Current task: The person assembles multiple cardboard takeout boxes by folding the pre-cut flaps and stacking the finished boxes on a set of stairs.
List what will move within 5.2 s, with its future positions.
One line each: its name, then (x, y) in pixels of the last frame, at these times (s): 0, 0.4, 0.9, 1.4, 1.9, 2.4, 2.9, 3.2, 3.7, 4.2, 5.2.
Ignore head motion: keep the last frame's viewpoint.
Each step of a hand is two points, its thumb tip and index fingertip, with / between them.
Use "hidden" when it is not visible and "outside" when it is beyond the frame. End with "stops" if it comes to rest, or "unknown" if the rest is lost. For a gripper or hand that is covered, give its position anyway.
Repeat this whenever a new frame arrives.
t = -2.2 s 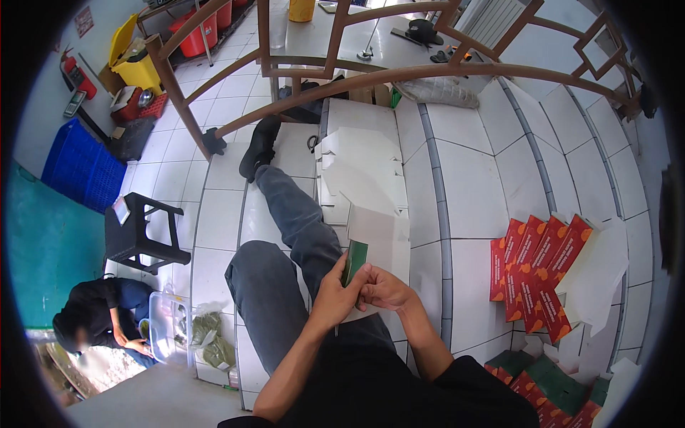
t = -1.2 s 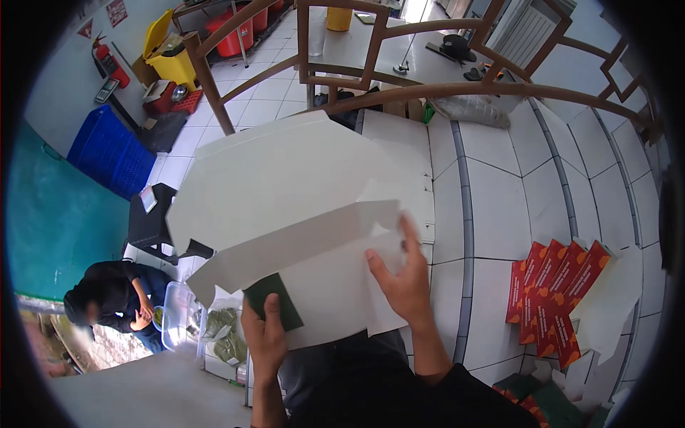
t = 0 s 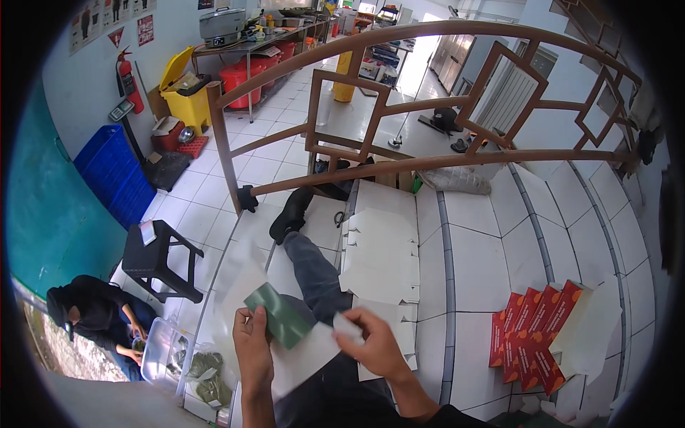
red and green cardboard takeout box: (280, 321) (257, 306) (255, 327) (270, 327) (255, 313) (276, 296) (269, 303) (277, 299) (307, 296) (351, 295) (379, 311)
left hand: (265, 309)/(266, 307) (267, 311)/(267, 315) (245, 317)/(262, 305) (290, 335)/(288, 326) (268, 301)/(270, 301) (306, 351)/(305, 336) (313, 326)/(317, 323) (316, 343)/(318, 338) (291, 322)/(288, 303) (340, 341)/(323, 323) (353, 352)/(346, 355)
right hand: (330, 338)/(332, 324) (303, 350)/(293, 341) (299, 337)/(282, 315) (296, 337)/(287, 309) (295, 352)/(291, 350) (335, 333)/(332, 320) (340, 332)/(334, 326) (336, 347)/(331, 335) (314, 354)/(308, 338) (347, 313)/(344, 296) (394, 334)/(363, 323)

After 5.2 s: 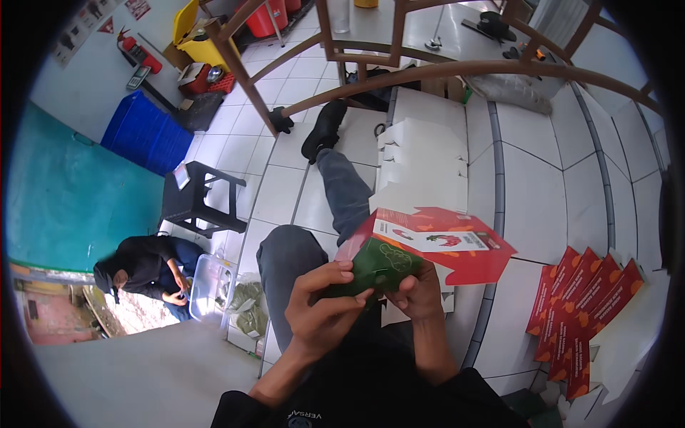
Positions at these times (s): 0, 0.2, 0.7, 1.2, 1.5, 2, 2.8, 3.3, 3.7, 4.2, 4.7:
red and green cardboard takeout box: (407, 248) (415, 238) (392, 250) (364, 250) (313, 288) (272, 198) (262, 281) (272, 293) (333, 261) (522, 259) (628, 350)
left hand: (372, 295)/(360, 300) (381, 290)/(368, 296) (381, 302)/(362, 311) (302, 340)/(340, 281) (320, 376)/(322, 290) (255, 266)/(230, 237) (334, 267)/(326, 255) (322, 308)/(309, 278) (275, 269)/(270, 232) (405, 255)/(424, 195) (411, 267)/(406, 236)
right hand: (421, 280)/(386, 261) (411, 270)/(402, 269) (403, 289)/(382, 259) (391, 332)/(379, 301) (391, 342)/(371, 317) (328, 287)/(294, 270) (341, 258)/(347, 255) (349, 265)/(353, 239) (400, 240)/(407, 216) (519, 331)/(530, 329) (607, 365)/(612, 371)

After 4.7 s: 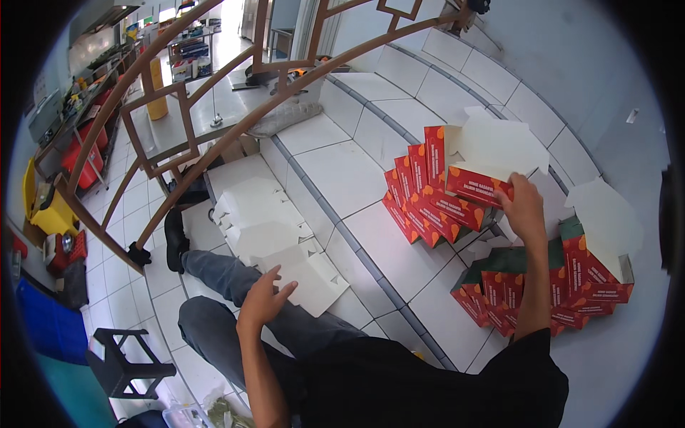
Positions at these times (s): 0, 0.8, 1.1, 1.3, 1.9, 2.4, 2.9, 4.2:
red and green cardboard takeout box: (490, 166) (470, 172) stops
red and green cardboard takeout box: (305, 273) (308, 282) (292, 288) (212, 281) (194, 321) (187, 336) (202, 370) (197, 358)
left hand: (295, 283)/(277, 270) (271, 295)/(260, 286) (278, 298)/(267, 295) (229, 330)/(235, 324) (184, 359)/(201, 361) (213, 329)/(190, 336) (213, 342)/(214, 338) (228, 354)/(215, 350)
right hand: (497, 192)/(508, 189) (291, 300)/(300, 291) (299, 286)/(299, 295) (266, 315)/(258, 310) (248, 320)/(238, 300) (256, 350)/(239, 331) (248, 340)/(226, 334) (243, 357)/(234, 356)

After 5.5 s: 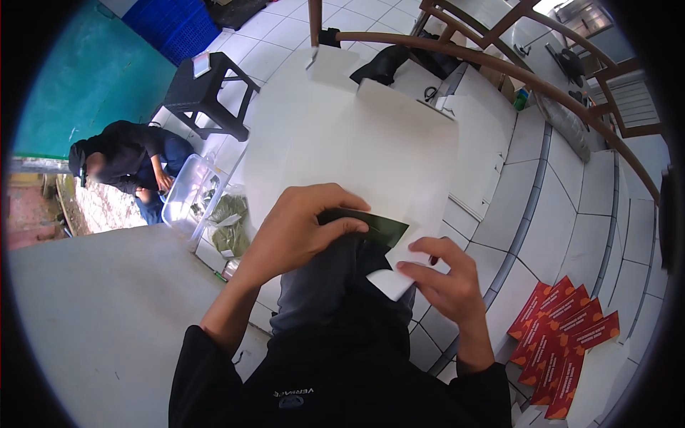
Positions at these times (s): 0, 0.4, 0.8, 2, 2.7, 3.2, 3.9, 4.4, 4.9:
red and green cardboard takeout box: (359, 171) (351, 166) (339, 171) (408, 194) (422, 216) (383, 197) (360, 139) (299, 188) (315, 184)
left hand: (358, 228)/(362, 215) (374, 234)/(376, 227) (360, 248)/(369, 238) (396, 235)/(399, 196) (377, 236)/(368, 222) (341, 217)/(316, 175) (300, 176)/(254, 165) (383, 224)/(366, 210) (375, 218)/(375, 207)
right hand: (415, 263)/(407, 258) (412, 243)/(414, 236) (394, 257)/(395, 257) (420, 214)/(415, 190) (406, 231)/(399, 211) (351, 253)/(349, 196) (373, 254)/(356, 238) (405, 197)/(417, 188) (386, 224)/(391, 237)

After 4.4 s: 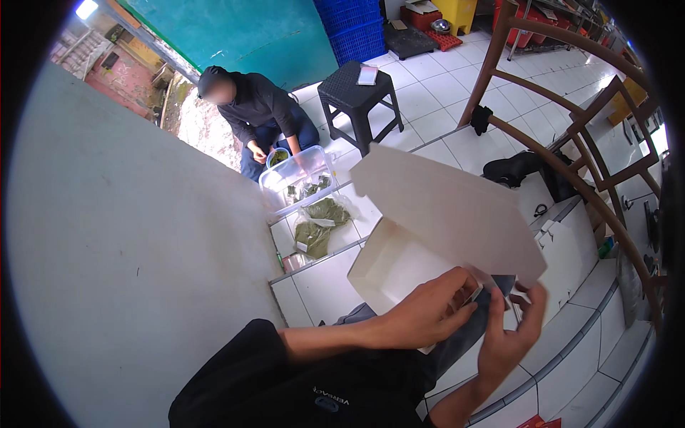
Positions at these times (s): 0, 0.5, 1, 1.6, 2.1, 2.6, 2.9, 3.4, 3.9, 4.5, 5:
red and green cardboard takeout box: (433, 241) (446, 245) (455, 246) (471, 262) (541, 226) (626, 324) hidden hidden hidden hidden hidden
left hand: (476, 305)/(468, 288) (472, 297)/(475, 288) (474, 307)/(484, 296) (421, 214)/(433, 202) (493, 208)/(502, 204) (526, 200)/(527, 197) (525, 239)/(530, 227) (522, 234)/(527, 221) (520, 247)/(528, 233) (511, 262)/(522, 245) (514, 300)/(531, 280)
right hand: (505, 294)/(516, 292) (477, 306)/(474, 318) (473, 310)/(493, 284) (504, 300)/(521, 277) (521, 338)/(557, 319) (567, 389)/(576, 389) unknown

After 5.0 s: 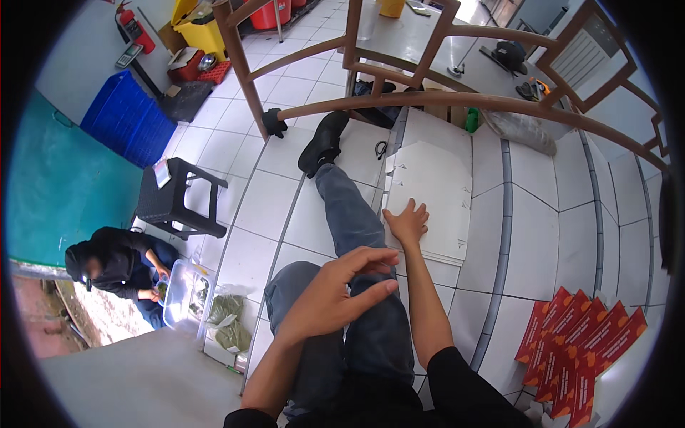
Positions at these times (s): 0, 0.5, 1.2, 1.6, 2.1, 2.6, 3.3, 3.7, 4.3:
bunch of flat cardboard box blanks: (430, 200) (430, 201) (458, 197) outside (281, 267) (243, 419) outside (289, 365) (280, 354)
left hand: (390, 283)/(394, 249) (399, 288)/(401, 252) (385, 268)/(382, 233) (282, 272)/(161, 137) (155, 323)/(137, 289) (156, 316)/(131, 281) (134, 339)/(113, 312) (240, 366)/(234, 361) (231, 328)/(231, 295)
right hand: (385, 211)/(414, 199) (391, 210)/(418, 201) (486, 214)/(480, 212) (531, 281)/(519, 269) (544, 292)/(505, 200) (410, 273)/(408, 240) (433, 299)/(436, 266) (403, 296)/(394, 291) (378, 277)/(370, 259)

